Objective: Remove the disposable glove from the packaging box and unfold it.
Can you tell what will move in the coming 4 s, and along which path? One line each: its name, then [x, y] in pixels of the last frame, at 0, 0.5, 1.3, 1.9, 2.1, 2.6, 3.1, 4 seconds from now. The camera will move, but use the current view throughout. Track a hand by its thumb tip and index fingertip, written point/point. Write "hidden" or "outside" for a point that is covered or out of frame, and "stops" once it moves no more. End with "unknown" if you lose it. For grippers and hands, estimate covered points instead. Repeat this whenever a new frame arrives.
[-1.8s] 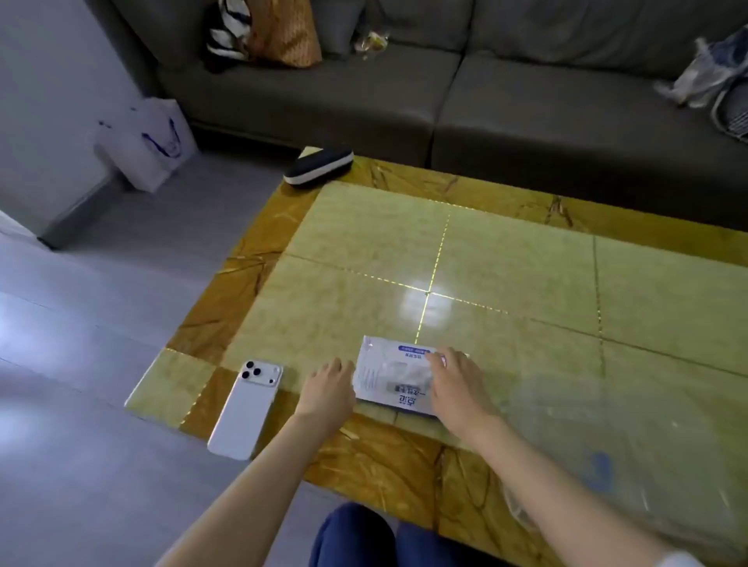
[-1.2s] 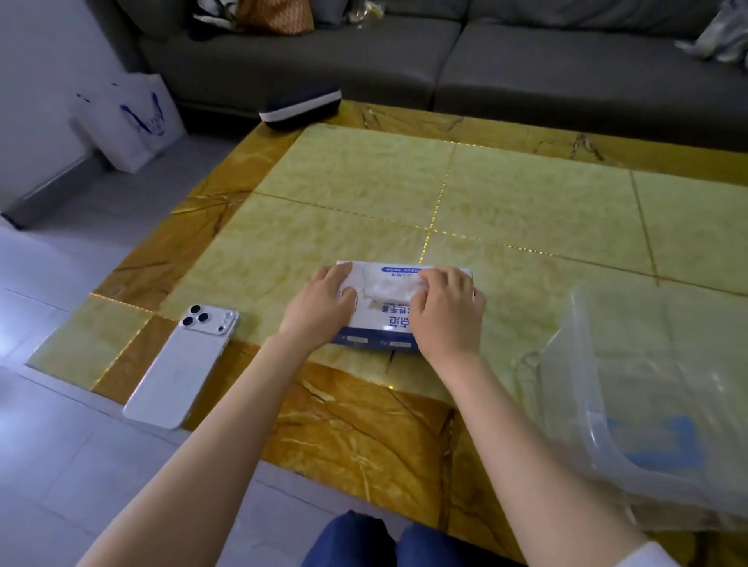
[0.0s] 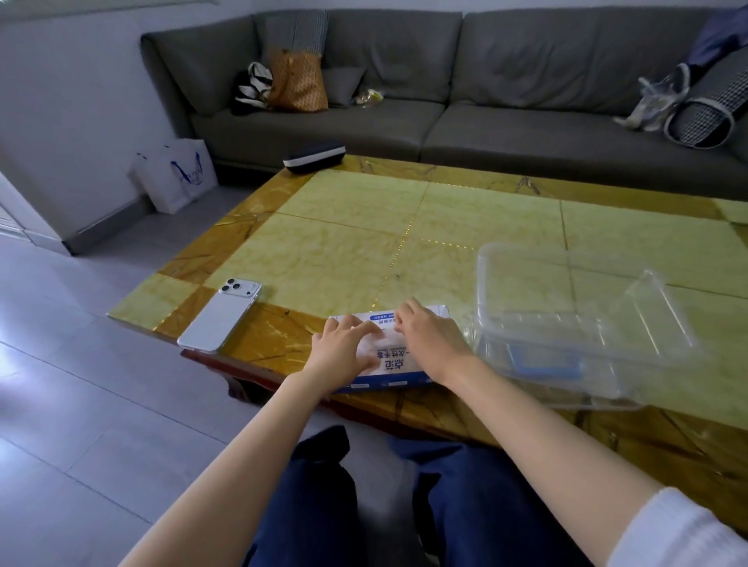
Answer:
clear disposable glove: hidden hidden [383, 328] [395, 331] [397, 328] [435, 272] [492, 273] [507, 258]
left hand: [379, 354]/[381, 327] [381, 354]/[374, 326] [379, 353]/[378, 329] [389, 353]/[389, 328] [390, 355]/[387, 327] [392, 355]/[387, 328] [485, 266]/[477, 216] [509, 225]/[517, 225]
right hand: [393, 322]/[399, 323] [384, 329]/[392, 336] [388, 327]/[396, 325] [396, 328]/[405, 325] [396, 310]/[403, 310] [454, 204]/[463, 206] [474, 225]/[479, 222] [529, 256]/[517, 254]

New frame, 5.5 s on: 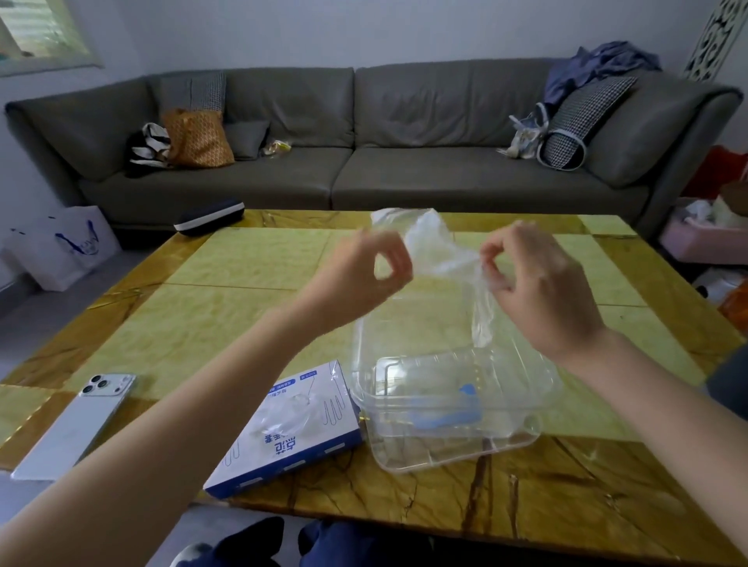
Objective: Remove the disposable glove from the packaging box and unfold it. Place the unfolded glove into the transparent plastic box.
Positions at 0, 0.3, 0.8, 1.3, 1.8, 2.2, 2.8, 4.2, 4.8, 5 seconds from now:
clear disposable glove: [442, 255] [450, 317] [440, 359] [440, 378] [450, 394] stops
clear disposable glove: hidden hidden hidden hidden hidden hidden [278, 399] [282, 382] [332, 329] [359, 334]
left hand: [408, 272]/[409, 271] [401, 362]/[406, 367] [390, 396]/[412, 390] [416, 394]/[420, 389] [271, 353]/[282, 336] [277, 451]/[267, 405] [275, 445]/[265, 398] [276, 449]/[266, 401] [274, 403]/[272, 372] [368, 404]/[336, 321]
right hand: [489, 255]/[490, 251] [459, 360]/[442, 361] [428, 373]/[426, 371] [457, 381]/[451, 388] [348, 355]/[329, 354] [284, 428]/[281, 418] [293, 353]/[294, 353] [309, 332]/[324, 352] [361, 258]/[363, 266] [370, 283]/[376, 257]

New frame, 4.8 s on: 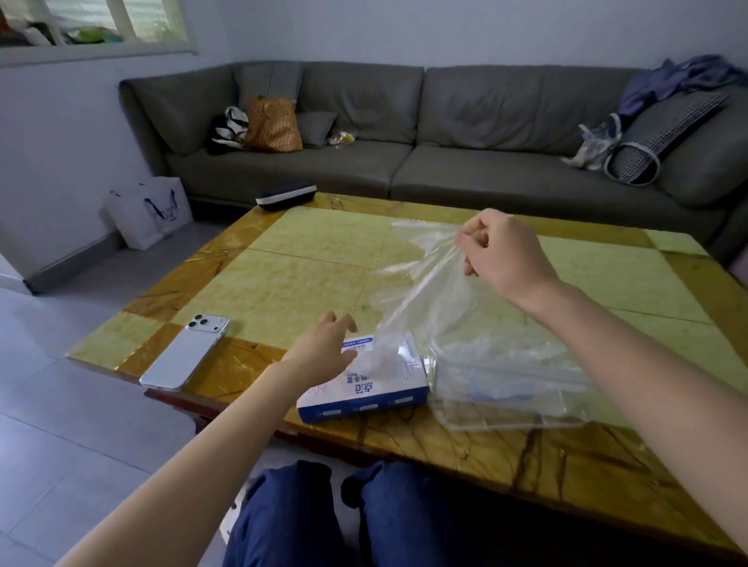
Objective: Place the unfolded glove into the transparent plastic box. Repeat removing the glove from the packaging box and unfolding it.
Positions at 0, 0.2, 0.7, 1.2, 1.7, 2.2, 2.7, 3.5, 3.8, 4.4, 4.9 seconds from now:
clear disposable glove: [430, 286] [455, 295] [432, 331] [479, 290] [527, 277] [511, 333] [508, 345] [516, 355] stops
clear disposable glove: hidden hidden hidden hidden hidden [387, 334] [387, 334] [387, 334] [387, 334] [393, 328] [424, 292]
left hand: [361, 349]/[358, 324] [460, 348]/[435, 280] [443, 307]/[456, 306] [439, 241]/[442, 239] [474, 313]/[478, 313] [462, 370]/[468, 366] [467, 363]/[471, 367] [363, 330]/[373, 303] [368, 386]/[360, 343] [367, 387]/[358, 343] [372, 311]/[359, 263]
right hand: [461, 230]/[461, 238] [465, 253]/[470, 233] [430, 320]/[423, 268] [500, 289]/[532, 285] [551, 301]/[537, 301] [545, 371]/[521, 360] [514, 373]/[500, 358] [414, 314]/[401, 288] [406, 324]/[375, 302] [418, 271]/[409, 275] [470, 237]/[470, 245]

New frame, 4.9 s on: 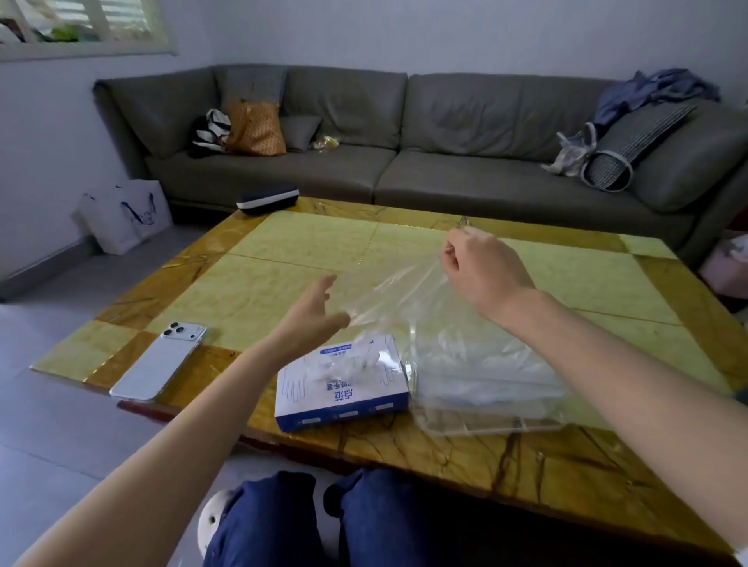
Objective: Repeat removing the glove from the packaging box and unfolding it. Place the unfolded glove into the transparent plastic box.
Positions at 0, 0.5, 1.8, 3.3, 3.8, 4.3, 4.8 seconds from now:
clear disposable glove: [403, 298] [407, 330] [408, 359] [487, 347] [481, 359] [486, 369] [486, 369]
left hand: [351, 318]/[338, 269] [414, 300]/[419, 299] [428, 291]/[430, 289] [434, 362]/[442, 371] [442, 365]/[437, 376] [437, 304]/[446, 292] [331, 379]/[330, 351]
right hand: [447, 244]/[448, 251] [436, 278]/[451, 247] [432, 337]/[431, 311] [506, 365]/[482, 370] [520, 369]/[487, 365] [478, 314]/[451, 308] [364, 363]/[338, 342]

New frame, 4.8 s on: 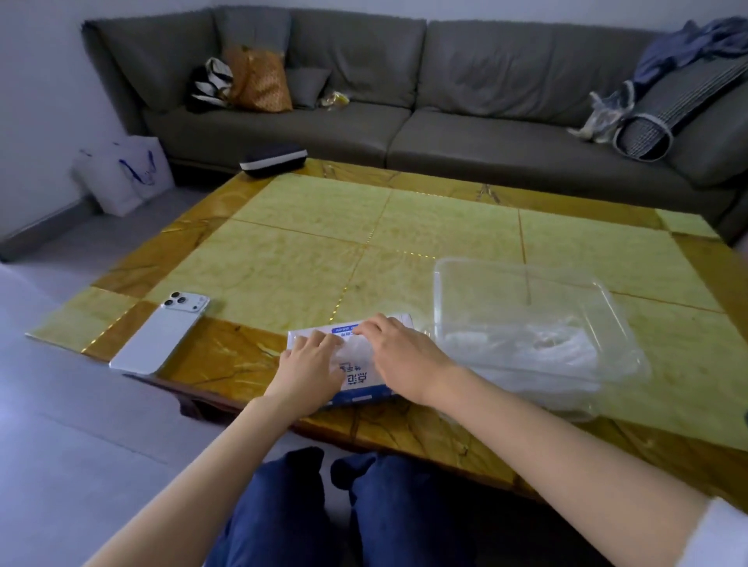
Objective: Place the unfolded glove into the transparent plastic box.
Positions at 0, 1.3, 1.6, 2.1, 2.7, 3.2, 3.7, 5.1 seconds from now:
clear disposable glove: hidden [350, 351] [362, 335] [431, 281] [435, 334] [429, 306] [406, 299] [571, 270]
left hand: [343, 361]/[342, 330] [360, 372]/[343, 333] [360, 374]/[341, 331] [344, 366]/[341, 325] [451, 265]/[446, 259] [383, 249]/[394, 254] [354, 267]/[363, 263] [475, 287]/[477, 280]
right hand: [381, 347]/[352, 322] [363, 336]/[366, 335] [379, 293]/[380, 292] [464, 197]/[468, 202] [438, 264]/[448, 266] [458, 291]/[467, 252] [445, 255]/[442, 254] [546, 317]/[518, 316]

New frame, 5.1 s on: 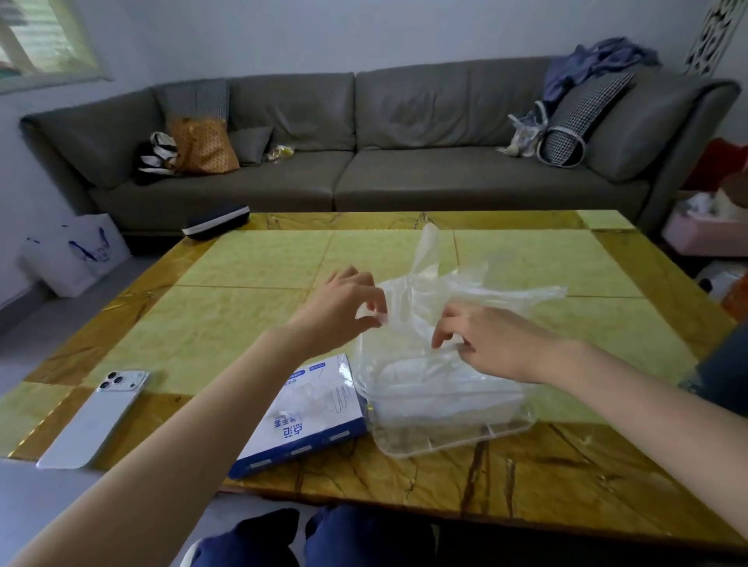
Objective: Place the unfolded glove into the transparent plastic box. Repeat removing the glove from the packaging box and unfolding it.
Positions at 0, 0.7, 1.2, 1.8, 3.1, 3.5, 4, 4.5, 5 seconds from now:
white and blue glove box: [298, 416] [298, 416] [298, 416] [298, 416] [291, 413] [293, 415] [294, 413] [290, 416] [260, 430]
clear disposable glove: [450, 295] [453, 346] [446, 361] [426, 380] stops
clear disposable glove: hidden hidden hidden hidden [287, 401] [288, 394] [292, 388] [311, 335] [323, 360]
left hand: [386, 320]/[387, 314] [399, 337]/[404, 344] [400, 378]/[422, 353] [360, 320]/[365, 293] [299, 419]/[284, 379] [300, 420]/[284, 379] [301, 421]/[285, 382] [290, 427]/[278, 371] [335, 338]/[329, 327]
right hand: [452, 338]/[428, 342] [441, 344]/[428, 338] [479, 378]/[441, 358] [398, 321]/[384, 301] [292, 392]/[298, 393] [300, 369]/[298, 380] [302, 366]/[306, 367] [329, 285]/[344, 292] [323, 330]/[326, 341]

